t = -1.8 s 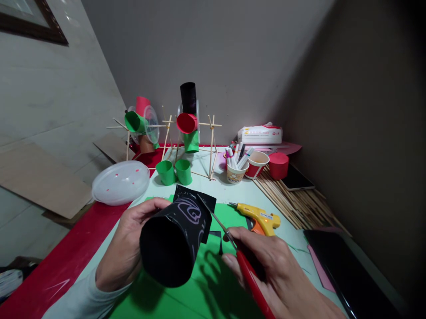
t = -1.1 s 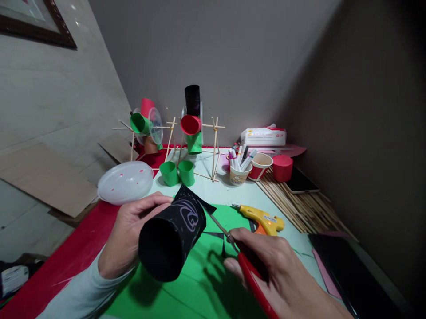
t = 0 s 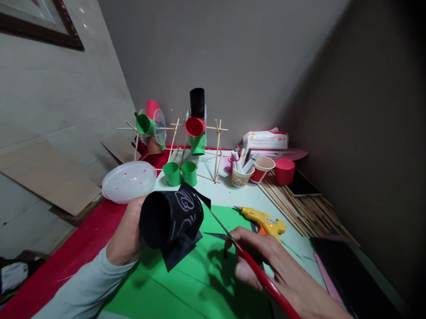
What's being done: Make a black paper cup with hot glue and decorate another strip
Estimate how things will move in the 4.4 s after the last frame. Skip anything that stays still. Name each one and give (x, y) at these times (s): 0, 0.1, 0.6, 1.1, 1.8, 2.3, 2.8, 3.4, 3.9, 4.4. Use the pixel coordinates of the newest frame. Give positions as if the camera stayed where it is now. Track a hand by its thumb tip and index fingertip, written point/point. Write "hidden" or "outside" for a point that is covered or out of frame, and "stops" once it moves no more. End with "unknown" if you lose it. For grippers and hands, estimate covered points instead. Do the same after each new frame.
black paper cup with purple drawings: (175, 223) (175, 222) (193, 261) (194, 266) (180, 267) (173, 267) (163, 262) (158, 259) (160, 257) (160, 239)
red-handled scissors: (241, 250) (241, 251) (241, 258) (242, 261) (240, 268) (236, 267) (235, 269) (236, 272) (237, 267) (266, 266)
narrow black paper scrap: hidden hidden hidden hidden hidden hidden hidden hidden (201, 227) (224, 209)
right hand: (230, 260)/(230, 255) (230, 260)/(231, 257) (223, 265)/(228, 261) (224, 265)/(228, 260) (224, 269)/(234, 280) (223, 273)/(237, 286) (221, 282)/(234, 281) (224, 278)/(232, 288) (220, 290)/(236, 279) (276, 275)/(251, 283)

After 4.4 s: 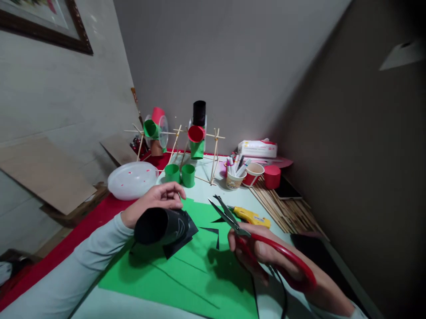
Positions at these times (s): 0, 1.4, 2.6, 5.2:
black paper cup with purple drawings: (164, 227) (199, 242) stops
red-handled scissors: (249, 241) (260, 246) (259, 238) (266, 218)
narrow black paper scrap: (220, 200) (228, 200) (226, 193) hidden
left hand: (187, 203)/(185, 199) (243, 209)/(237, 206) (246, 198)/(231, 200) outside
right hand: (254, 243)/(238, 257) (274, 226)/(245, 272) (280, 221)/(250, 261) (281, 209)/(247, 216)

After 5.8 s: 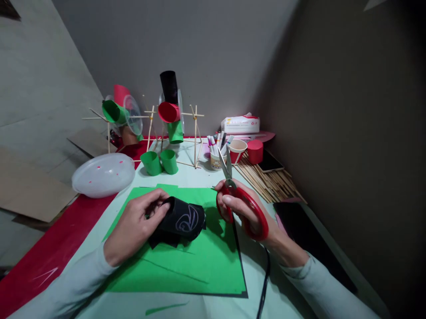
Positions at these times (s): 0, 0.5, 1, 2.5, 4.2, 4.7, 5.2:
black paper cup with purple drawings: (181, 219) (184, 229) (193, 239) hidden hidden hidden (164, 211)
red-handled scissors: (234, 195) (225, 202) (223, 205) (217, 215) (218, 218) stops
left hand: (171, 203)/(170, 207) (160, 218)/(171, 214) (171, 237)/(189, 234) unknown
right hand: (222, 195)/(219, 192) (207, 209)/(210, 195) (204, 215)/(212, 199) (201, 222)/(206, 210) (206, 217)/(211, 219) (208, 217)/(214, 222) (207, 218)/(213, 224)

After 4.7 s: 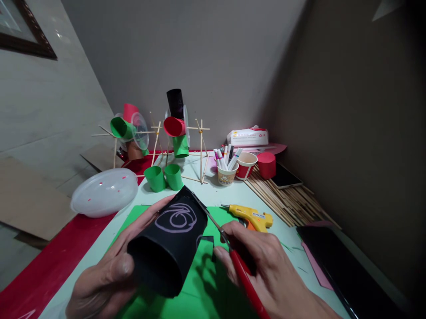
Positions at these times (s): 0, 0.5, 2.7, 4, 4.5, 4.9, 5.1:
black paper cup with purple drawings: hidden (163, 242) (155, 227) (169, 264) (170, 264) (168, 265) (166, 264)
red-handled scissors: (231, 250) (231, 252) hidden (231, 261) stops

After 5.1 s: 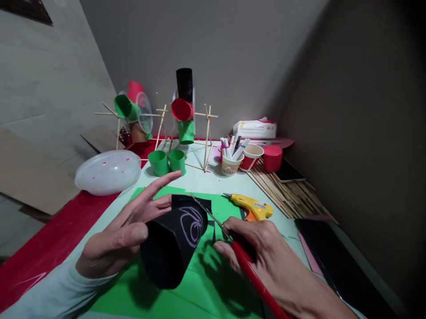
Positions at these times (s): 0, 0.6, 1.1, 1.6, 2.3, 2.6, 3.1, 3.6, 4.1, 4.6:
black paper cup with purple drawings: (174, 240) (167, 246) (165, 234) (164, 231) (163, 228) (165, 227) (153, 220) (186, 242) (207, 249) (207, 249)
red-handled scissors: (234, 245) (233, 247) (232, 244) (233, 241) (234, 244) (232, 243) (234, 240) (247, 227) (244, 218) (250, 211)
triangular black paper scrap: hidden hidden hidden hidden (204, 205) (207, 205) (208, 204) (223, 186) (220, 191) (228, 181)
left hand: (150, 223)/(180, 172) (144, 232)/(176, 172) (141, 204)/(174, 171) unknown
right hand: (217, 242)/(239, 257) (222, 246)/(238, 259) (223, 241)/(238, 255) (220, 235)/(237, 252) (209, 252)/(235, 253) (208, 253)/(234, 254) (210, 249)/(226, 244) (221, 228)/(233, 229) (233, 218)/(239, 209) (245, 212)/(247, 201)

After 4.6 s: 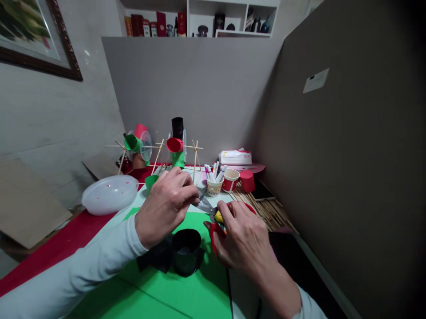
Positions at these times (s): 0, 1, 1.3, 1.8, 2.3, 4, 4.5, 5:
black paper cup with purple drawings: (186, 252) (186, 252) (188, 251) (184, 230) (182, 240) hidden hidden hidden
red-handled scissors: (218, 219) (233, 210) (233, 213) (223, 218) (220, 221) (200, 241) stops
left hand: (197, 194)/(197, 203) outside (190, 229)/(185, 226) (175, 219)/(171, 219) (183, 228)/(185, 211) unknown
right hand: (214, 219)/(217, 211) (221, 206)/(228, 200) (219, 204)/(224, 207) (205, 218)/(209, 212) (202, 220)/(206, 216) (187, 243)/(195, 231) (187, 242)/(194, 235) (192, 240)/(197, 246)

